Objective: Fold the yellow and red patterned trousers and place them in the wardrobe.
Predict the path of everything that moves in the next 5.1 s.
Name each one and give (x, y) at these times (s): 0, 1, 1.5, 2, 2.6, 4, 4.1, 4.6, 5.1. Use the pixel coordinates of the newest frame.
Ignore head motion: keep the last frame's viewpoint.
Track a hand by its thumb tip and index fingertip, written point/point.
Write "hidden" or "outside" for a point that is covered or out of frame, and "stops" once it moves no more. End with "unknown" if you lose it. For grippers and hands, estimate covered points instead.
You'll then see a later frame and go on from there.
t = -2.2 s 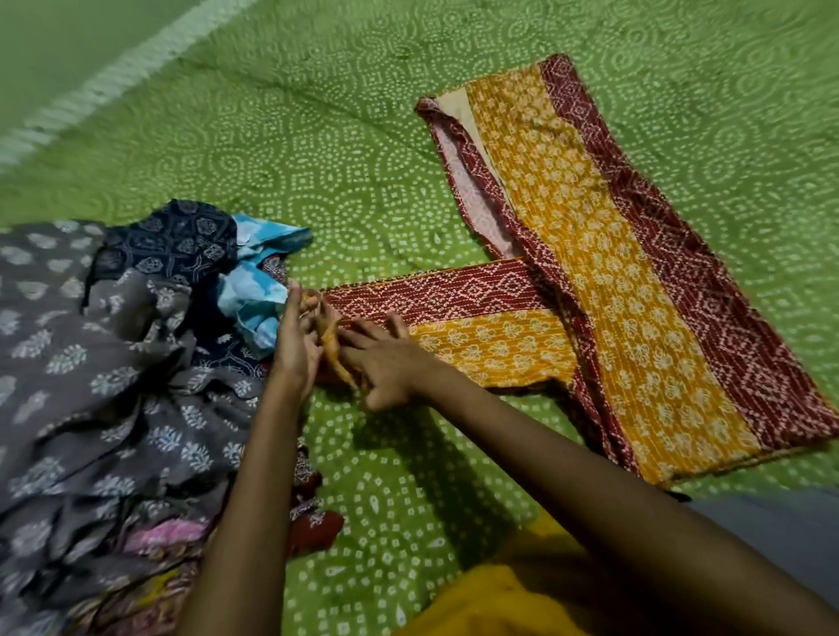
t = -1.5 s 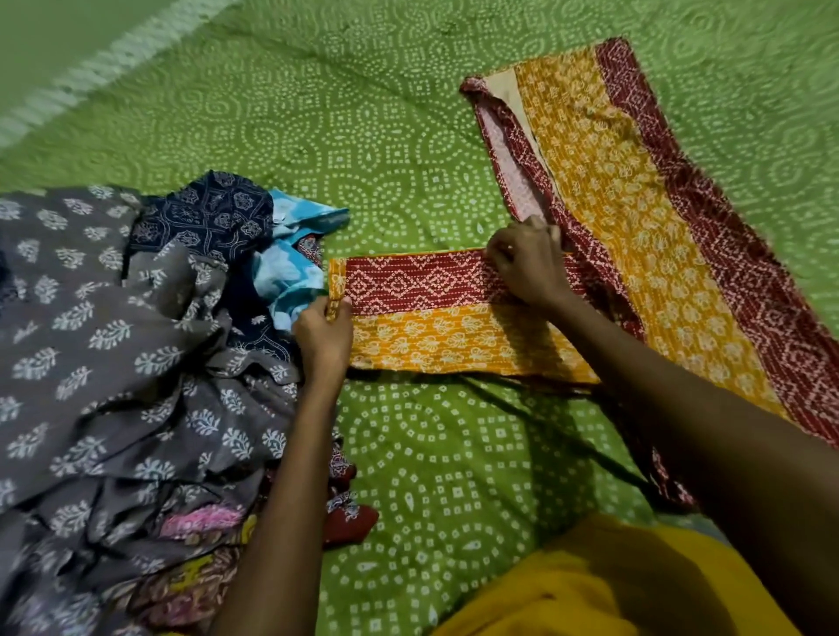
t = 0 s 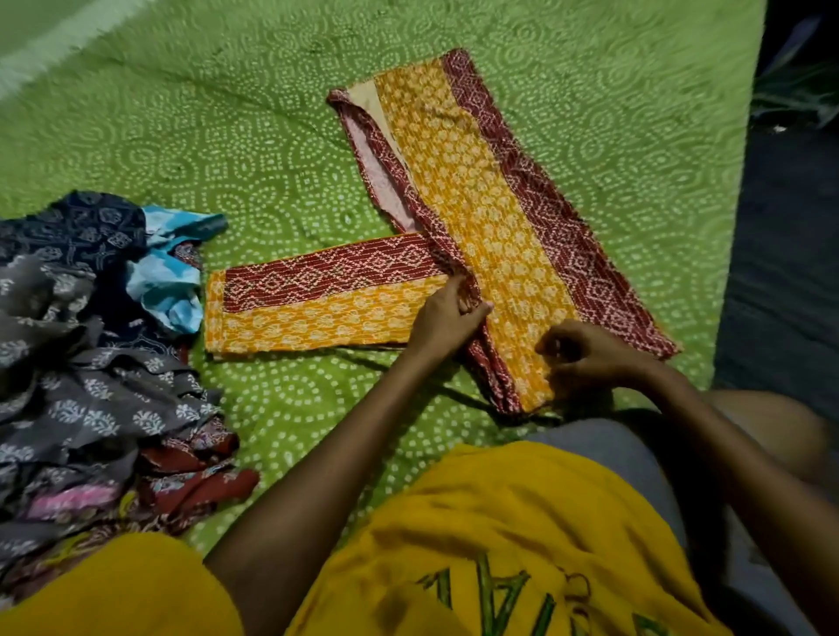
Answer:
yellow and red patterned trousers: (478, 243) (490, 241) (479, 232) (466, 230) (467, 201) (473, 204) (467, 194) (469, 206) (462, 234)
left hand: (490, 299)/(465, 269) (489, 350)/(491, 343) (453, 246)/(449, 249) (409, 150)/(378, 152) (349, 82)/(353, 89) (371, 89)/(359, 62) (357, 75)/(349, 48) (339, 106)/(328, 90) (414, 118)/(400, 90)
right hand: (550, 373)/(539, 354) (635, 344)/(639, 328) (442, 290)/(452, 264) (409, 238)/(408, 212) (381, 175)/(385, 161) (429, 176)/(433, 152) (414, 167)/(411, 159) (392, 205)/(386, 202) (426, 145)/(432, 123)

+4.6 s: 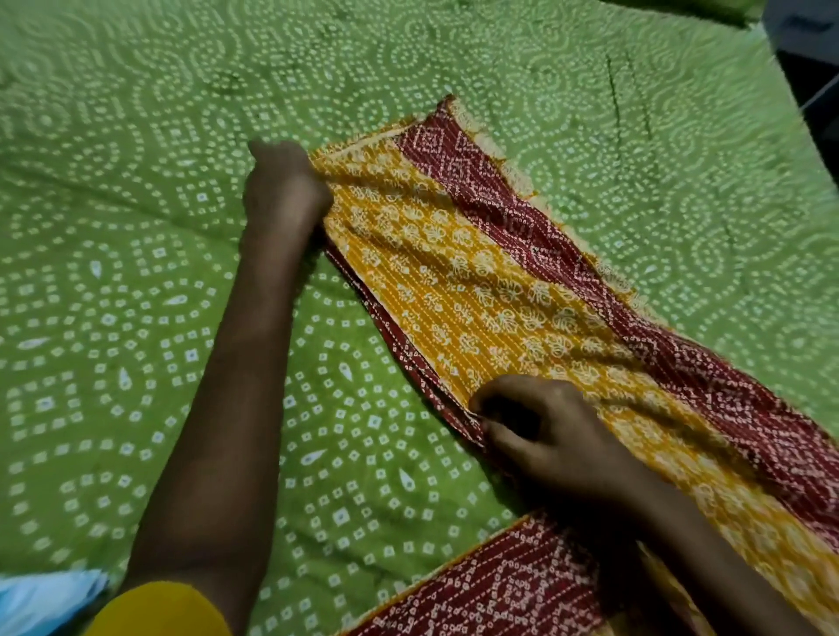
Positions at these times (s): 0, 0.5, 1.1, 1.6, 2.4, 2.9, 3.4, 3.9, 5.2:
yellow and red patterned trousers: (642, 420) (577, 423) (557, 400) (562, 407) (580, 455) (655, 473) (660, 466) (671, 499) (582, 452)
left hand: (304, 199)/(275, 167) (448, 219)/(409, 168) (423, 199)/(376, 149) (385, 190)/(360, 149) (475, 311)/(459, 262) (610, 528)/(601, 476) (583, 493)/(585, 453) (589, 476)/(562, 481) (613, 431)/(528, 378)
right hand: (479, 417)/(461, 406) (477, 265)/(473, 222) (445, 128)/(445, 120) (414, 203)/(406, 162) (577, 404)/(565, 330) (649, 561)/(662, 503) (682, 605)/(667, 566) (695, 627)/(682, 633) (601, 236)/(594, 253)

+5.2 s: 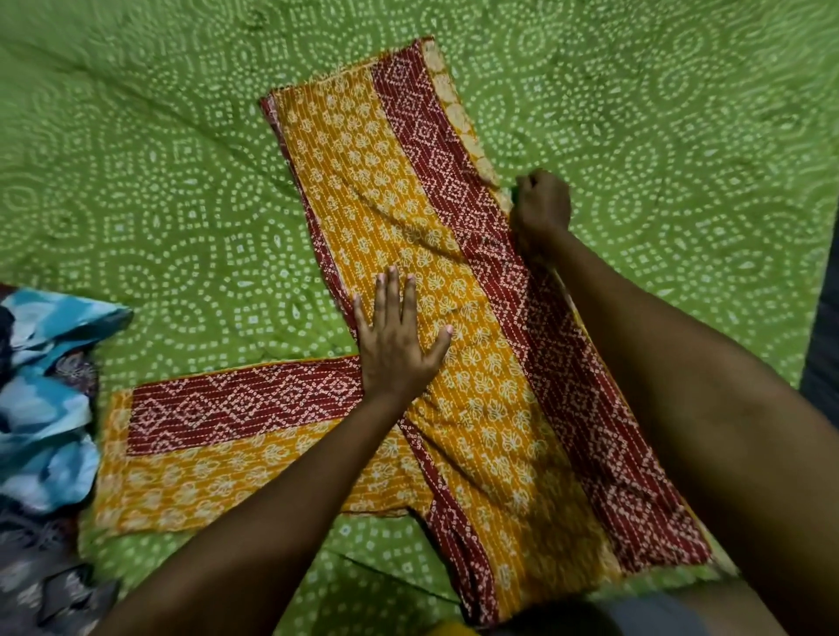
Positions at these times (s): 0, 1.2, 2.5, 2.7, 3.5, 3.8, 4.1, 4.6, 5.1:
yellow and red patterned trousers: (446, 341) (449, 357) (445, 384) (437, 392) (456, 363) (469, 352) (464, 355) (470, 337) (469, 321)
left hand: (448, 320)/(405, 274) (441, 319)/(406, 274) (201, 454)/(170, 410) (165, 437)/(150, 401) (401, 388)/(413, 349) (440, 394)/(440, 342) (415, 350)/(406, 310) (475, 382)/(457, 327) (503, 393)/(460, 326)
right hand: (518, 174)/(520, 191) (468, 383)/(480, 324) (259, 500)/(262, 425) (171, 514)/(173, 437) (585, 326)/(563, 320) (566, 370)/(595, 362) (440, 462)/(493, 439) (481, 373)/(496, 328) (581, 301)/(645, 287)

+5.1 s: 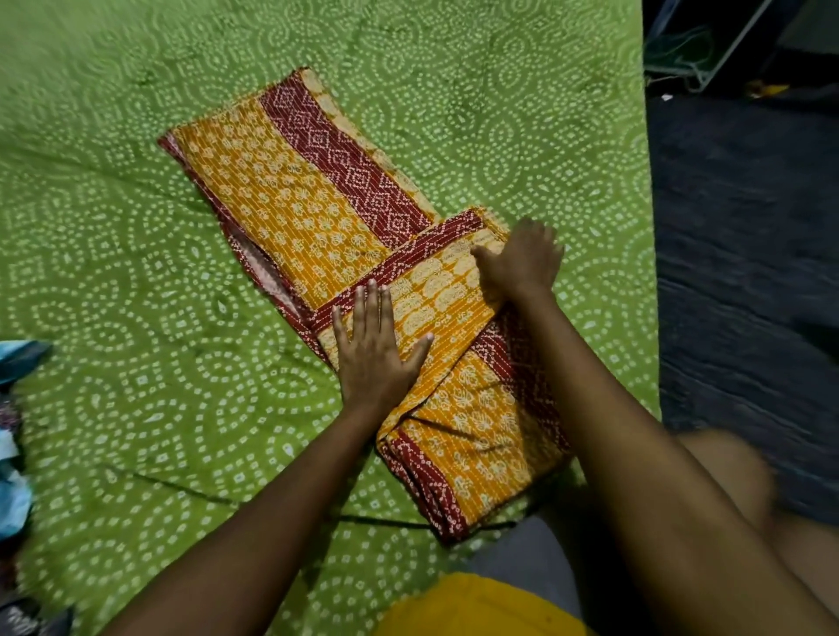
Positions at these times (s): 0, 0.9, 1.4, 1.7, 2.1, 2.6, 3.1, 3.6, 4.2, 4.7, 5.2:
yellow and red patterned trousers: (387, 282) (374, 280) (376, 280) (374, 278) (381, 289) (340, 247) (330, 255) (321, 329) (314, 310) (318, 323) (320, 351)
left hand: (427, 330)/(379, 286) (426, 331)/(378, 285) (454, 291)/(451, 252) (466, 290)/(444, 234) (450, 365)/(467, 345) (327, 353)/(352, 346) (317, 349)/(326, 368) (235, 454)/(201, 447) (347, 441)/(324, 368) (283, 431)/(302, 380) (220, 401)/(251, 426)
right hand: (476, 244)/(524, 223) (457, 319)/(449, 272) (461, 350)/(461, 294) (458, 344)/(466, 296) (566, 404)/(592, 383) (469, 253)/(440, 266) (470, 310)/(475, 317) (438, 428)/(464, 450) (351, 419)/(352, 353) (401, 487)/(380, 401) (404, 415)/(408, 421)

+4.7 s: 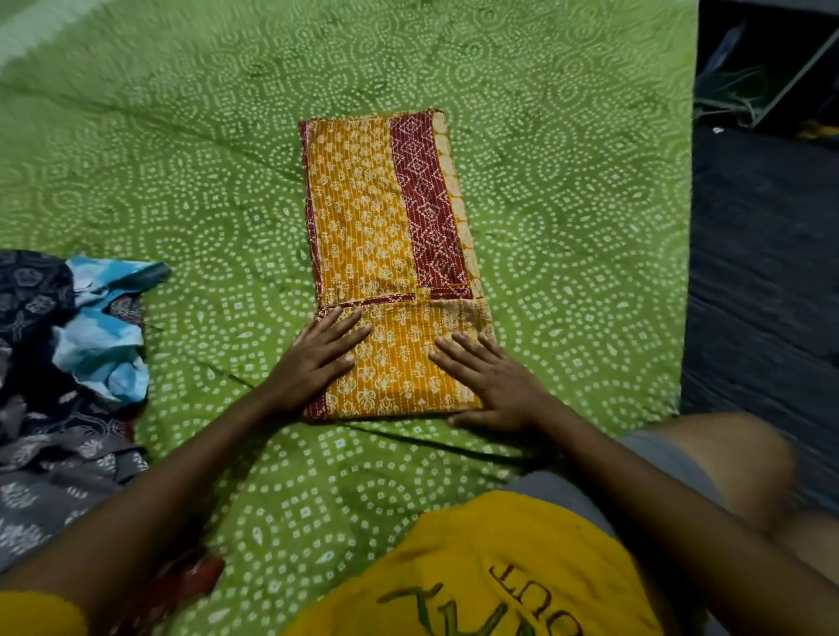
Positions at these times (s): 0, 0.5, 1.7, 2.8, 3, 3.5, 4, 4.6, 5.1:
yellow and red patterned trousers: (391, 269) (395, 285) (394, 278) (392, 292) (393, 288) (390, 297) (395, 325) (397, 321) (399, 319)
left hand: (355, 349)/(369, 318) (306, 320)/(325, 348) (309, 325)/(315, 344) (391, 345)/(390, 306) (392, 331)/(391, 294) (364, 318)/(372, 292) (313, 318)/(337, 344) (301, 316)/(315, 317) (303, 304)/(317, 314)
right hand: (443, 414)/(431, 345) (461, 337)/(462, 346) (478, 313)/(478, 324) (394, 350)/(406, 306) (392, 333)/(403, 289) (434, 417)/(434, 332) (458, 294)/(458, 305) (470, 333)/(469, 341) (482, 319)/(497, 312)

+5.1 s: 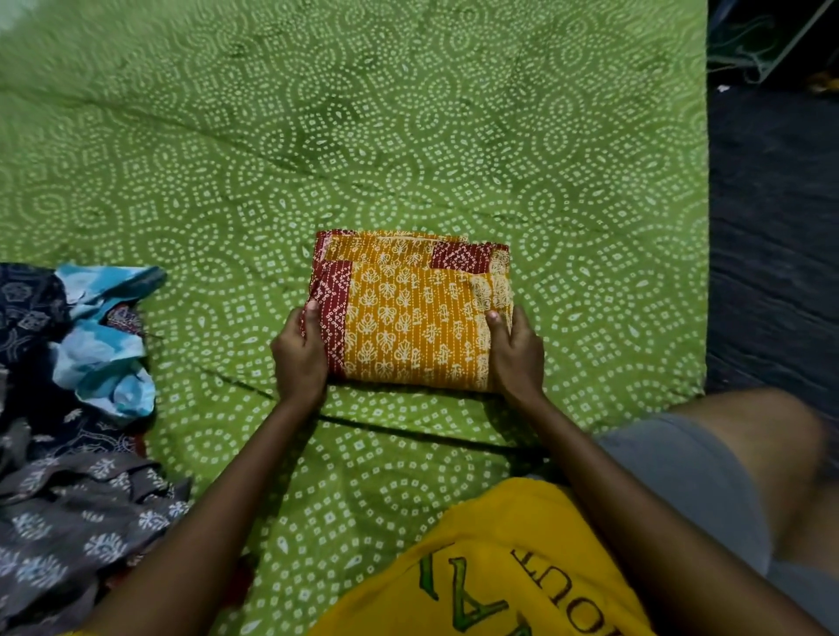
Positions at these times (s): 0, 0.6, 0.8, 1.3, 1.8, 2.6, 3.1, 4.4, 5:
yellow and red patterned trousers: (410, 312) (413, 295) (412, 295) (407, 297) (409, 297) (708, 238) outside hidden outside
left hand: (309, 303)/(325, 312) (325, 263)/(321, 285) (329, 263)/(316, 290) (394, 285)/(379, 247) (400, 289)/(368, 246) (539, 226)/(512, 194) (824, 207)/(780, 199) outside outside
right hand: (498, 308)/(511, 299) (499, 274)/(500, 289) (496, 273)/(506, 285) (411, 290)/(423, 249) (395, 266)/(421, 245) (754, 208)/(716, 209) outside unknown

